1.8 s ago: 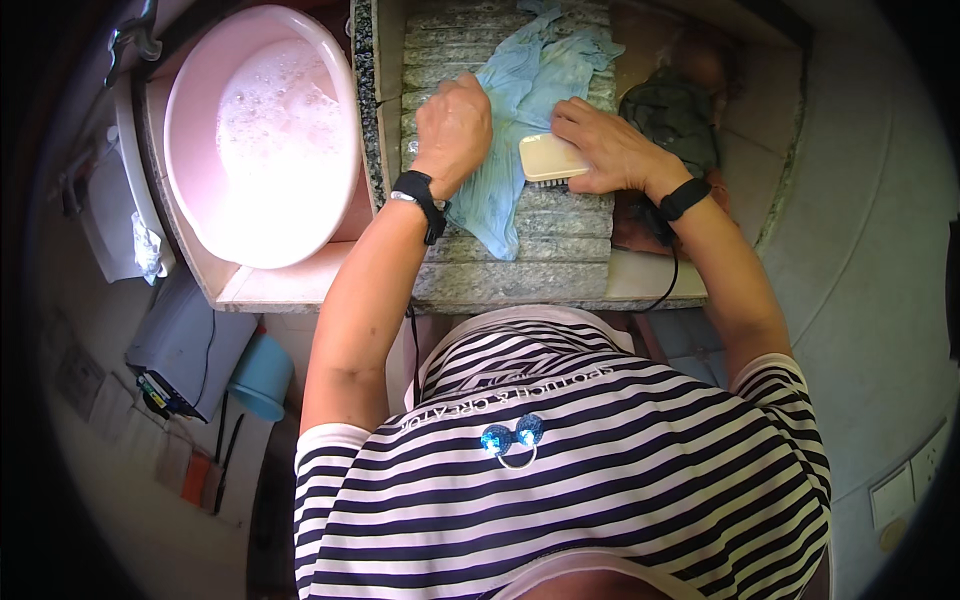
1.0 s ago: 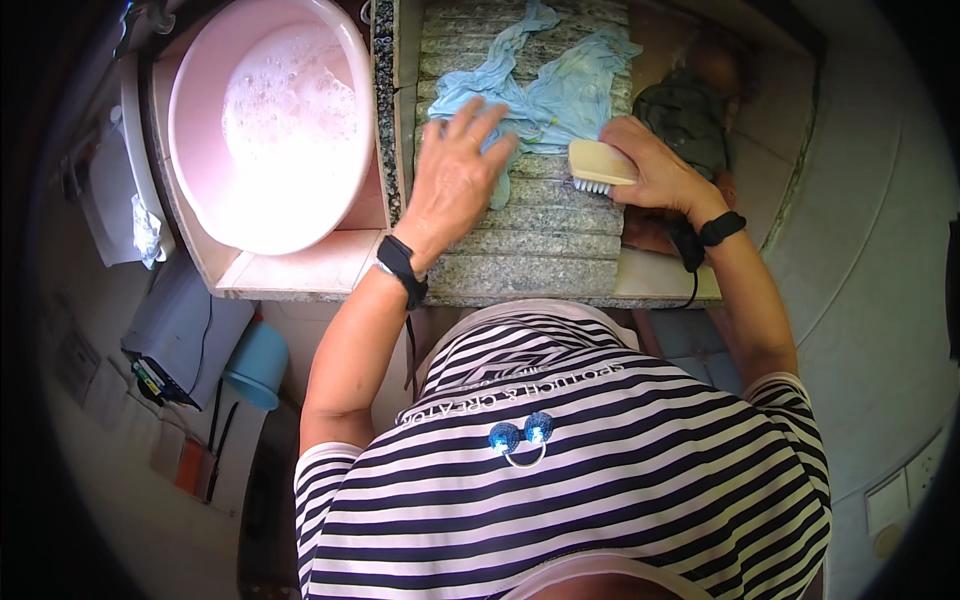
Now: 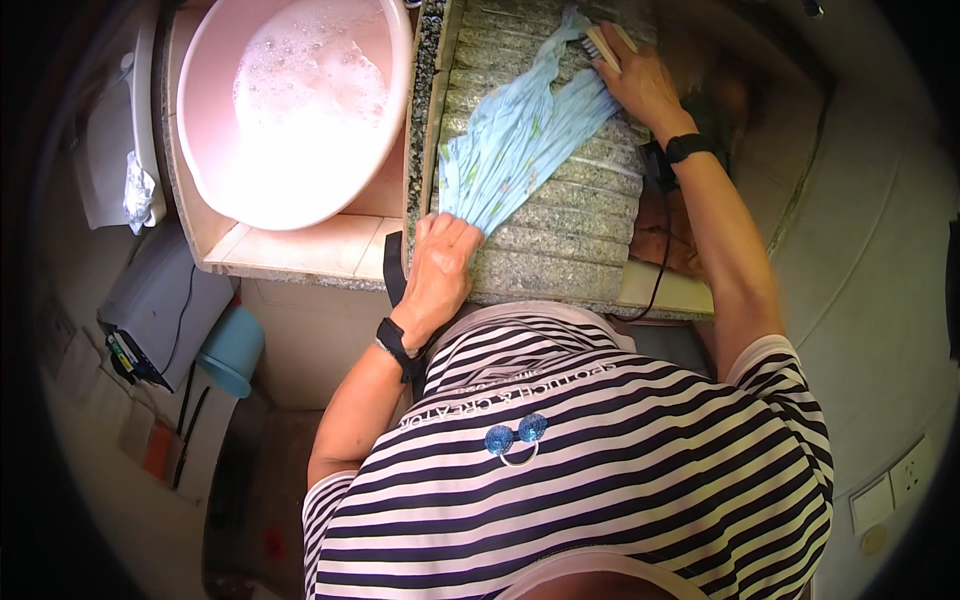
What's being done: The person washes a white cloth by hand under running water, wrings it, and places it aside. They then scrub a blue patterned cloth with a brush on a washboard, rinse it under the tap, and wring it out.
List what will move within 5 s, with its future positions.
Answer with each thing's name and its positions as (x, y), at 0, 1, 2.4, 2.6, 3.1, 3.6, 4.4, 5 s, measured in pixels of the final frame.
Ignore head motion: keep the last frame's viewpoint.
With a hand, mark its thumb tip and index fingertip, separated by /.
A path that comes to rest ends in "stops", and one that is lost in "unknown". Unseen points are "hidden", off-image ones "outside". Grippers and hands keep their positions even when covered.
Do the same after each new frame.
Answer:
light blue patterned cloth: (522, 132) (500, 162) (584, 161) (555, 153) (578, 159) (640, 171) (569, 163) (577, 154)
cream scrubbing brush: (606, 48) (529, 61) outside stops
left hand: (466, 248)/(477, 243) (429, 264)/(439, 260) (584, 156)/(600, 149) (590, 167)/(609, 147) (584, 160)/(618, 161) (631, 165)/(664, 171) (581, 153)/(605, 164) (579, 147)/(615, 147)
right hand: (586, 67)/(584, 26) (537, 90)/(515, 50) (591, 135)/(613, 165) (577, 161)/(603, 193) (613, 148)/(620, 166) (636, 212)/(642, 211) (542, 201)/(592, 216) (622, 153)/(639, 163)

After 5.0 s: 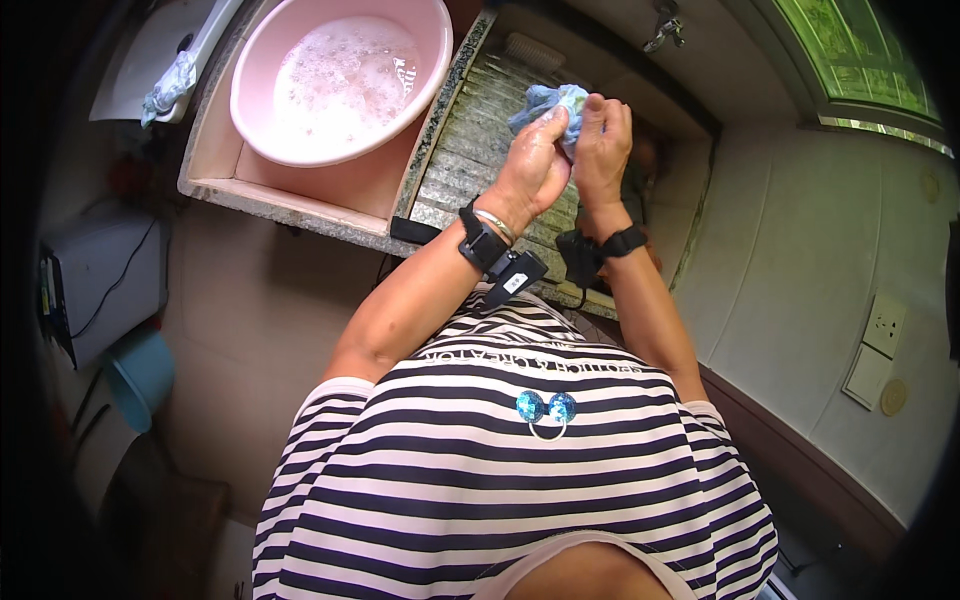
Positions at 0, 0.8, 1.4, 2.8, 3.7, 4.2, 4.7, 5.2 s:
light blue patterned cloth: (555, 109) (558, 108) (552, 169) (607, 141) (560, 146) (572, 163) (572, 156) (554, 116)
left hand: (556, 107)/(576, 110) (589, 106)/(591, 111) (543, 128)/(550, 142) (557, 164)/(557, 147) (535, 152)/(526, 174) (577, 141)/(579, 158) (586, 182)/(586, 169) (566, 146)/(558, 151)
right hand: (584, 95)/(589, 119) (617, 110)/(581, 110) (544, 122)/(553, 140) (652, 132)/(664, 114) (591, 163)/(593, 143) (592, 141)/(580, 138) (565, 139)/(563, 135) (571, 155)/(581, 94)

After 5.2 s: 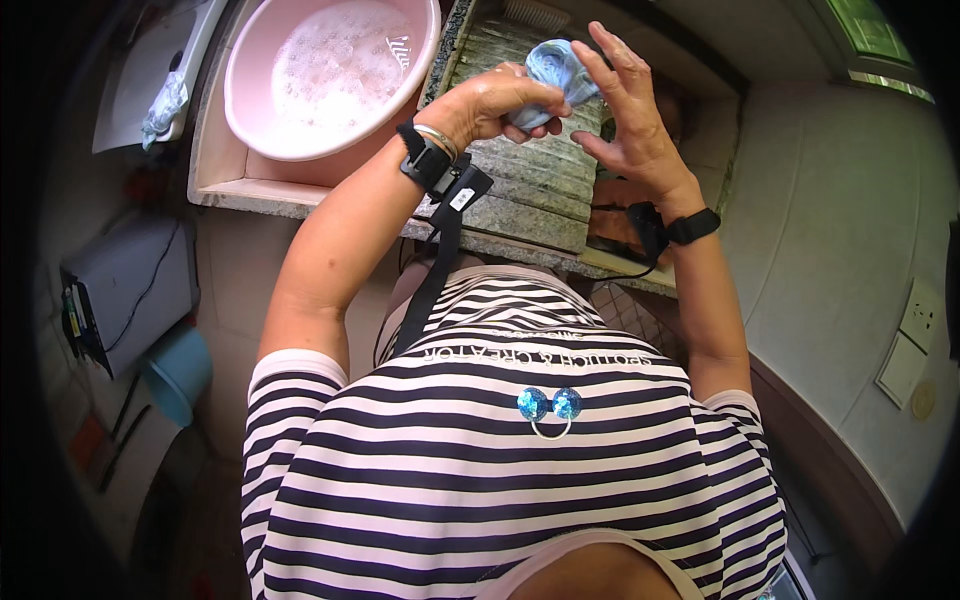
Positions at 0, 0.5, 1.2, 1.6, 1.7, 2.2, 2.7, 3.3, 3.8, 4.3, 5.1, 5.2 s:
light blue patterned cloth: (554, 78) (585, 81) (561, 94) (585, 79) (593, 89) (587, 96) (523, 71) (607, 40) (634, 22) (623, 25) (604, 34) (603, 33)
left hand: (569, 110)/(562, 115) (584, 119)/(565, 105) (554, 89)/(540, 87) (577, 114)/(571, 95) (575, 110)/(571, 91) (566, 105)/(571, 84) (514, 110)/(504, 57) (617, 45)/(600, 30) (632, 31)/(631, 17) (618, 24)/(623, 12) (587, 5)/(587, 2) (576, 10)/(575, 10)
right hand: (576, 119)/(576, 51) (581, 78)/(581, 57) (536, 106)/(537, 86) (571, 91)/(573, 53) (578, 100)/(582, 74) (567, 125)/(568, 106) (686, 167)/(693, 140) outside outside (622, 28)/(624, 11) (607, 7)/(606, 8) (616, 11)/(615, 10)

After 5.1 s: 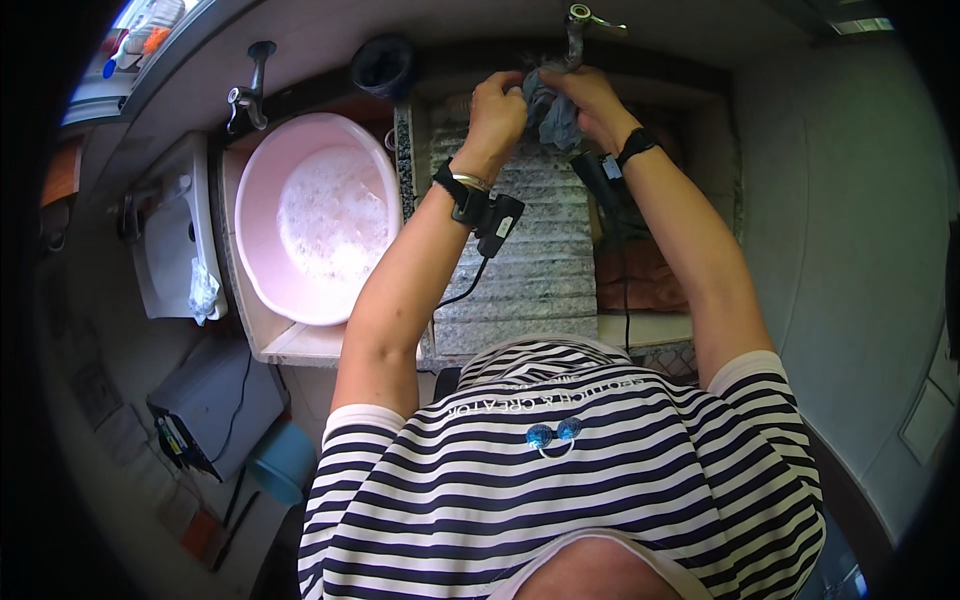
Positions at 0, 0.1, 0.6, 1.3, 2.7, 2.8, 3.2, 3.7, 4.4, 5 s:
light blue patterned cloth: (550, 109) (549, 107) (565, 156) (560, 106) (557, 117) (567, 107) (584, 107) (572, 108) (589, 105) (599, 103)
left hand: (517, 88)/(519, 78) (512, 96)/(513, 90) (561, 120)/(564, 111) (559, 87)/(560, 73) (547, 91)/(559, 90) (551, 85)/(561, 87) (565, 75)/(570, 73) (564, 97)/(572, 91) (571, 83)/(575, 67) (563, 81)/(574, 62)
right hand: (541, 75)/(542, 74) (551, 78)/(550, 74) (578, 191)/(574, 186) (552, 133)/(556, 105) (567, 122)/(570, 106) (572, 117)/(580, 104) (590, 107)/(594, 95) (580, 100)/(580, 99) (613, 112)/(586, 68) (650, 122)/(628, 89)

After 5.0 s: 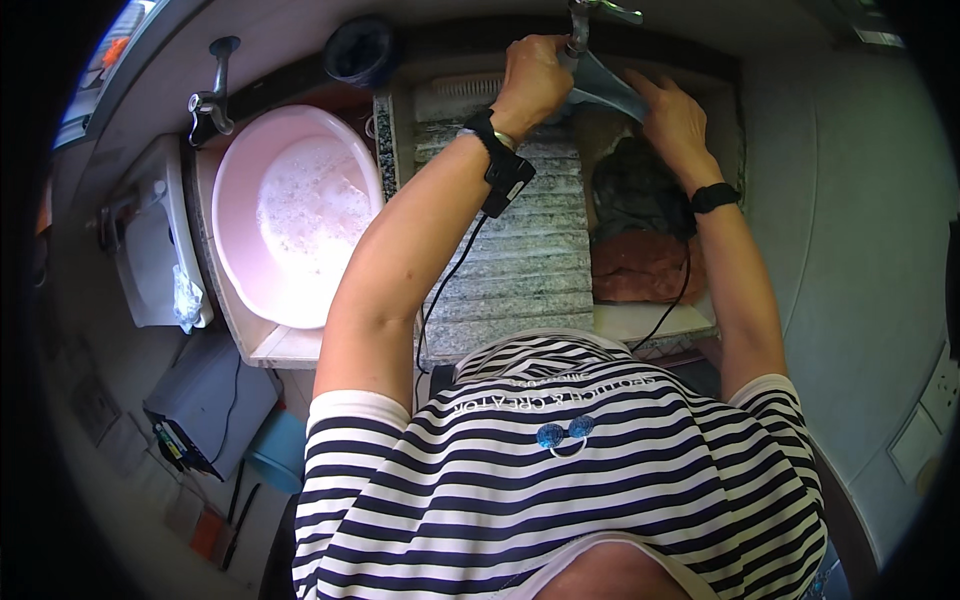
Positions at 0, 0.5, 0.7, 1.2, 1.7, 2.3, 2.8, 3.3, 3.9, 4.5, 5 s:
light blue patterned cloth: (598, 87) (599, 92) (603, 92) (545, 80) (542, 78) (545, 84) (540, 82) (520, 82) (590, 92) (575, 81) (577, 99)
left hand: (560, 63)/(572, 42) (564, 71)/(570, 50) (566, 71)/(572, 49) (513, 78)/(509, 37) (520, 82)/(512, 39) (513, 86)/(505, 46) (505, 83)/(497, 44) (483, 84)/(476, 49) (552, 64)/(550, 44) (568, 89)/(568, 51) (572, 91)/(588, 76)
right hand: (653, 108)/(629, 73) (646, 110)/(634, 98) (638, 105)/(629, 94) (578, 59)/(574, 55) (571, 59)/(565, 46) (587, 61)/(578, 53) (582, 58)/(575, 52) (561, 61)/(549, 50) (631, 84)/(622, 75) (594, 68)/(584, 60) (558, 126)/(560, 78)

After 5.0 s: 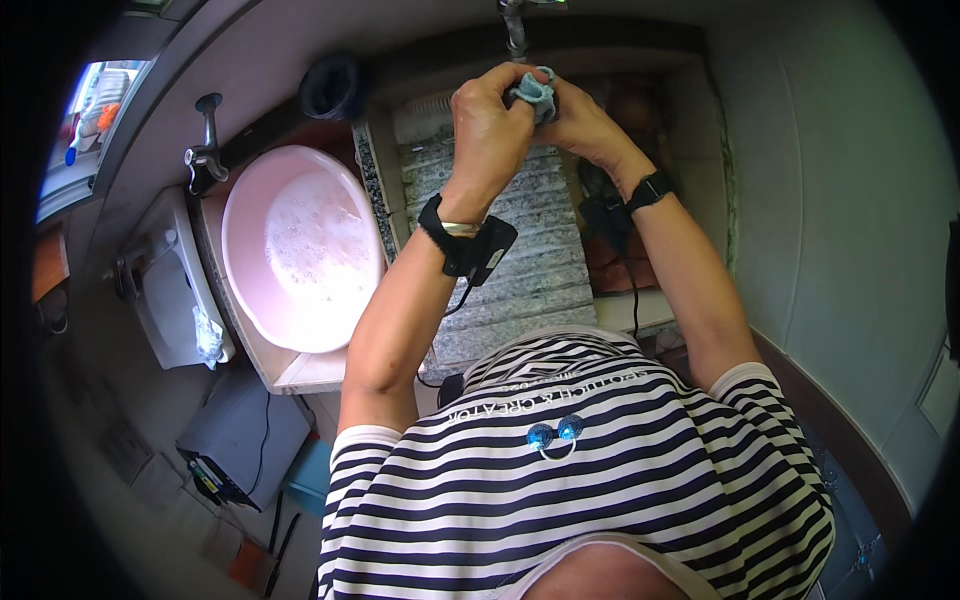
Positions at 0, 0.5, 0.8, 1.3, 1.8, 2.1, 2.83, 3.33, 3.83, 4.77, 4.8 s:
light blue patterned cloth: (535, 97) (434, 53) (419, 68) (473, 102) (525, 91) (523, 100) (547, 103) (540, 76) (526, 95) (502, 237) (504, 253)
chrome tap lever handle: hidden hidden hidden (540, 2) (540, 2) (540, 2) (540, 2) (539, 3) (506, 11) hidden hidden
left hand: (527, 91)/(540, 73) (360, 25)/outside (335, 51)/(319, 3) (431, 130)/(410, 104) (502, 161)/(499, 154) (500, 121)/(504, 128) (547, 80)/(551, 90) (544, 99)/(541, 94) (516, 84)/(525, 85) (512, 271)/(524, 261) (517, 287)/(528, 269)
right hand: (524, 127)/(519, 81) (517, 139)/(513, 128) (544, 161)/(552, 132) (523, 98)/(524, 85) (520, 93)/(520, 79) (530, 107)/(528, 93) (566, 78)/(552, 54) (578, 23)/outside (542, 59)/(530, 30) (530, 238)/(505, 206) (524, 236)/(491, 229)

